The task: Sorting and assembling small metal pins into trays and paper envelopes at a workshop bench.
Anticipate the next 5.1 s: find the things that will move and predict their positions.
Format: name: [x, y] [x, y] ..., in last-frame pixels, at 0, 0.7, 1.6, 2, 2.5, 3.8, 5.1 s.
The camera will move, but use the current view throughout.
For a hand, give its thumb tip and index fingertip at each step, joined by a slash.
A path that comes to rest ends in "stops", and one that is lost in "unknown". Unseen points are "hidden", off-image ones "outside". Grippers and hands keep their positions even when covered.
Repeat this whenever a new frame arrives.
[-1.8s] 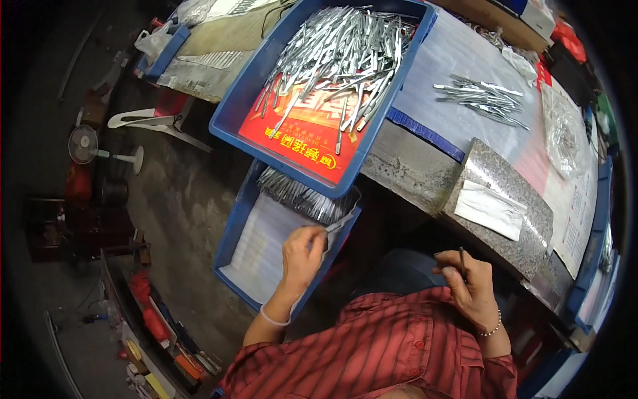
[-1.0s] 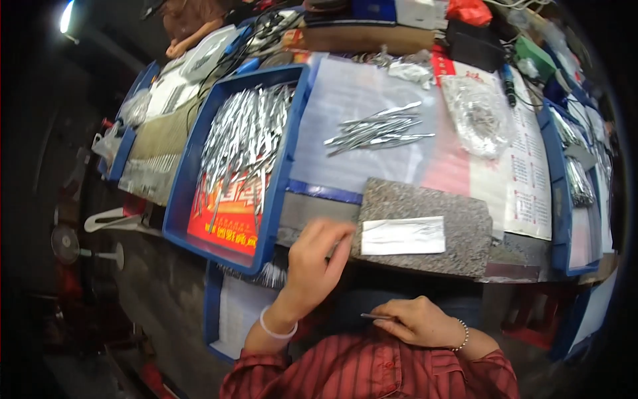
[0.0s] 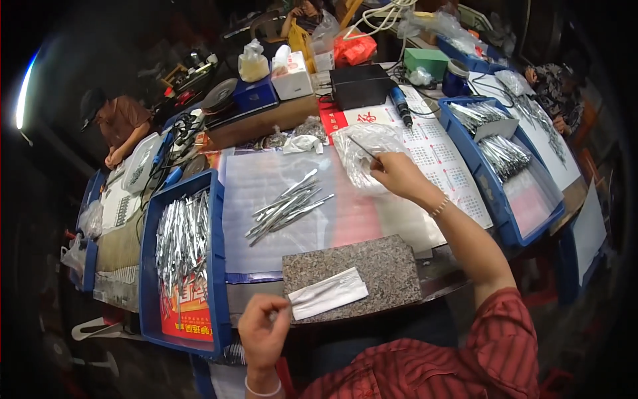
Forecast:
thin dark metal hand tool: [365, 150] hidden [392, 335] [385, 362] [384, 362] [365, 308] [414, 284]
long silver metal pin: [290, 304] [351, 337] [346, 327] [346, 329] [352, 333] [319, 310] [326, 310]
left hand: [286, 309]/[283, 305] [321, 334]/[323, 326] [327, 323]/[330, 314] [328, 326]/[333, 317] [342, 336]/[342, 326] [312, 315]/[310, 308] [298, 325]/[295, 321]
right hand: [375, 171]/[375, 169] [379, 178]/[379, 173] [372, 338]/[357, 327] [372, 342]/[359, 333] [372, 341]/[363, 334] [323, 318]/[330, 308] [389, 282]/[374, 283]

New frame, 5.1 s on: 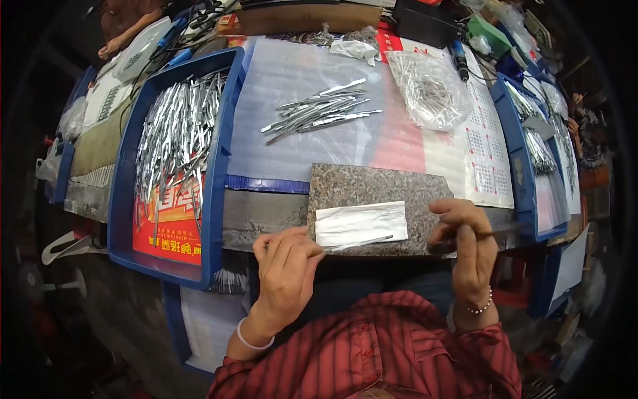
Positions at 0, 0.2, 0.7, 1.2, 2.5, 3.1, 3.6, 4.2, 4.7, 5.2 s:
thin dark metal hand tool: [480, 237] [429, 219] [410, 251] [371, 275] hidden [487, 302] [437, 75] [392, 87] [489, 150] [424, 295]
long silver metal pin: [357, 242] [360, 272] [350, 292] [332, 300] hidden hidden hidden hidden hidden hidden
long silver metal pin: hidden hidden hidden hidden hidden hidden [340, 247] [376, 286] [371, 287] [376, 273]
left hand: [316, 255]/[317, 251] [317, 282]/[316, 282] [319, 306]/[318, 299] [309, 307]/[312, 300] [316, 134]/[314, 126] [313, 132]/[311, 128] [333, 246]/[330, 241] [346, 290]/[356, 285] [344, 265]/[356, 256] [353, 264]/[368, 249]
right hand: [453, 226]/[435, 223] [413, 242]/[394, 247] [378, 282]/[373, 277] [357, 289]/[352, 283] outside [457, 299]/[452, 294] [441, 103]/[439, 102] [414, 104]/[412, 102] [443, 184]/[446, 180] [403, 290]/[396, 274]

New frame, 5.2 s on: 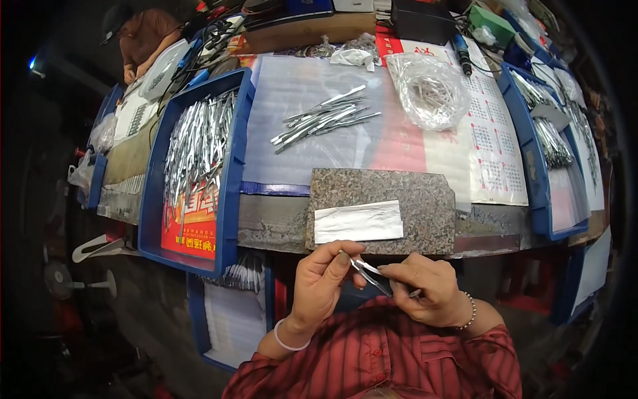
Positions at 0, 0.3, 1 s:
thin dark metal hand tool: [415, 293] [406, 302] [382, 307]
left hand: [343, 258]/[360, 245] [344, 257]/[360, 246] [358, 270]/[360, 261]

